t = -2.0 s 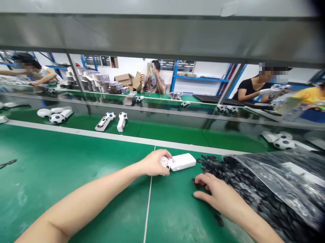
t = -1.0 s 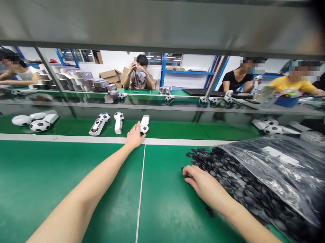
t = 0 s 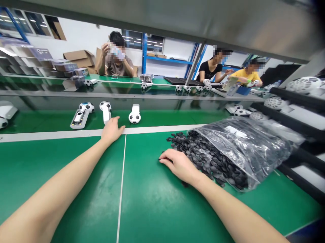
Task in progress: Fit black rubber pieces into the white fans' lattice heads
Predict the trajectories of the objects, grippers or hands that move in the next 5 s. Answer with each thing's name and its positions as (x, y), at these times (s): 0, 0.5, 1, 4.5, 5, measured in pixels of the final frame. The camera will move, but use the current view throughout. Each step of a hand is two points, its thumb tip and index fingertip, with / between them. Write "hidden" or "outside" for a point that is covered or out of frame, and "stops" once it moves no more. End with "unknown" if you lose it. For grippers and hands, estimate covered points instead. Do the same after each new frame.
white soccer-ball handheld fan: (106, 112) (108, 112) (86, 114) (143, 113) (143, 113)
soccer-ball fan with open handle: (82, 115) (82, 115) (104, 113) (156, 114) (156, 114)
white soccer-ball handheld fan: outside outside outside (36, 118) (95, 163)
black rubber piece: (160, 159) (159, 163) (159, 164) hidden (154, 164)
left hand: (123, 125)/(119, 117) (122, 125)/(116, 116) (109, 121)/(94, 115) (47, 123)/(41, 121) (116, 172)/(120, 152)
right hand: (161, 159)/(160, 161) (160, 163)/(159, 165) (161, 163)/(159, 166) (157, 162)/(155, 166) (156, 164)/(156, 165)

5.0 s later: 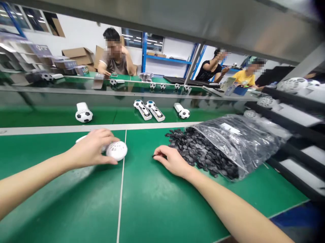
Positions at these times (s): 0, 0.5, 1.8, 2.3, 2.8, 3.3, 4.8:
white soccer-ball handheld fan: (104, 146) (137, 153) (138, 151) (140, 145) (139, 146) (144, 147) (148, 145)
black rubber piece: (153, 156) (153, 157) (146, 156) (144, 154) (143, 154) hidden hidden
black rubber piece: hidden hidden (163, 147) (160, 147) (153, 155) (151, 156) (141, 158)
left hand: (118, 163)/(122, 145) (148, 168)/(155, 141) (139, 154)/(152, 142) (138, 150)/(153, 140) (157, 160)/(152, 142) (155, 160)/(152, 144) (148, 163)/(157, 150)
right hand: (156, 156)/(155, 157) (155, 159)/(155, 159) (169, 146)/(170, 146) (162, 148)/(160, 148) (155, 156)/(157, 148) (151, 158)/(151, 142) (165, 148)/(160, 147)

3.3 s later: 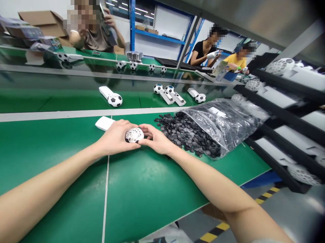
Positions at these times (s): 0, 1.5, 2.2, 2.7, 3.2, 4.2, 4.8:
white soccer-ball handheld fan: (123, 131) (131, 129) (132, 130) (131, 130) (134, 129) (135, 136) (139, 134)
black rubber piece: (138, 142) (127, 144) (128, 144) (129, 144) hidden hidden hidden
black rubber piece: hidden (150, 133) (146, 135) (139, 143) (140, 143) (123, 146) hidden
black rubber piece: hidden hidden hidden hidden hidden (142, 136) (136, 143)
left hand: (142, 146)/(139, 130) (134, 149)/(144, 135) (136, 149)/(145, 134) (141, 148)/(145, 136) (140, 146)/(143, 134) (124, 150)/(140, 137) (137, 146)/(140, 137)
right hand: (138, 143)/(138, 128) (153, 133)/(147, 132) (148, 135)/(145, 135) (141, 143)/(142, 143) (145, 131)/(147, 133) (146, 137)/(142, 137) (138, 143)/(138, 143)

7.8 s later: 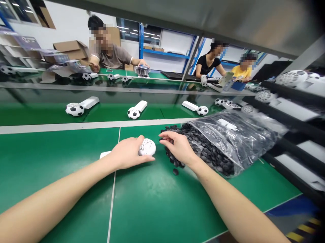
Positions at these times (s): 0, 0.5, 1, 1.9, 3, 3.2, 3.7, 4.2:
white soccer-ball handheld fan: (133, 151) (130, 153) (133, 152) (129, 149) (134, 146) (133, 147) (137, 144) (137, 143)
black rubber piece: (161, 139) (146, 157) (146, 155) (140, 156) hidden hidden hidden hidden
black rubber piece: hidden hidden hidden (167, 136) (148, 158) (147, 159) (141, 157) (137, 155)
left hand: (154, 158)/(143, 146) (153, 162)/(149, 139) (153, 159)/(149, 141) (133, 152)/(149, 139) (151, 162)/(151, 145) (150, 165)/(152, 145) (143, 165)/(151, 145) (147, 161)/(151, 148)
right hand: (161, 141)/(159, 138) (148, 156)/(146, 160) (148, 156)/(148, 140) (169, 138)/(165, 136) (160, 137)/(159, 138) (166, 137)/(165, 137) (169, 134)/(169, 137) (155, 147)/(152, 147)

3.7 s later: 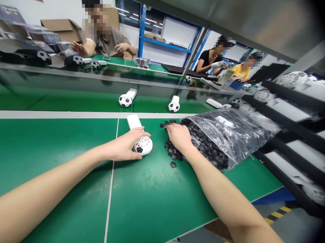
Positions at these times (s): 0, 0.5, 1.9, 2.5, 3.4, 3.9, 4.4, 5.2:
white soccer-ball handheld fan: (139, 136) (141, 135) (141, 134) (141, 133) (143, 133) (149, 136) stops
black rubber piece: hidden (152, 138) (146, 147) (145, 146) hidden hidden hidden hidden
black rubber piece: hidden hidden hidden hidden (158, 136) (158, 137) (149, 143) (145, 149)
left hand: (142, 158)/(150, 138) (146, 153)/(150, 141) (149, 152)/(150, 143) (146, 151)/(150, 141) (144, 151)/(145, 139) (146, 155)/(148, 139) (145, 157)/(148, 138) (143, 152)/(149, 140)
right hand: (169, 128)/(168, 131) (154, 140)/(151, 140) (149, 147)/(147, 148) (145, 145)/(152, 140) (160, 134)/(160, 136) (160, 139)/(157, 138) (152, 144)/(148, 145) (149, 148)/(147, 150)

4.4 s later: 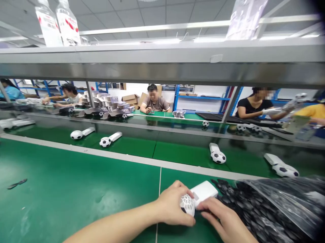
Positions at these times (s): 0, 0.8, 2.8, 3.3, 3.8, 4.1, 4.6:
white soccer-ball handheld fan: (196, 198) (196, 200) (191, 153) stops
white soccer-ball handheld fan: (82, 134) (82, 134) (82, 134) (109, 137) (112, 143) (140, 169) (178, 197)
black rubber piece: (198, 209) (195, 217) hidden hidden hidden hidden hidden
left hand: (195, 230)/(196, 201) (192, 222)/(198, 204) (154, 161)/(149, 150) (111, 140)/(111, 133) (118, 145)/(113, 143) (138, 187)/(144, 168) (193, 207)/(181, 177)
right hand: (202, 212)/(197, 212) (200, 217)/(197, 220) unknown

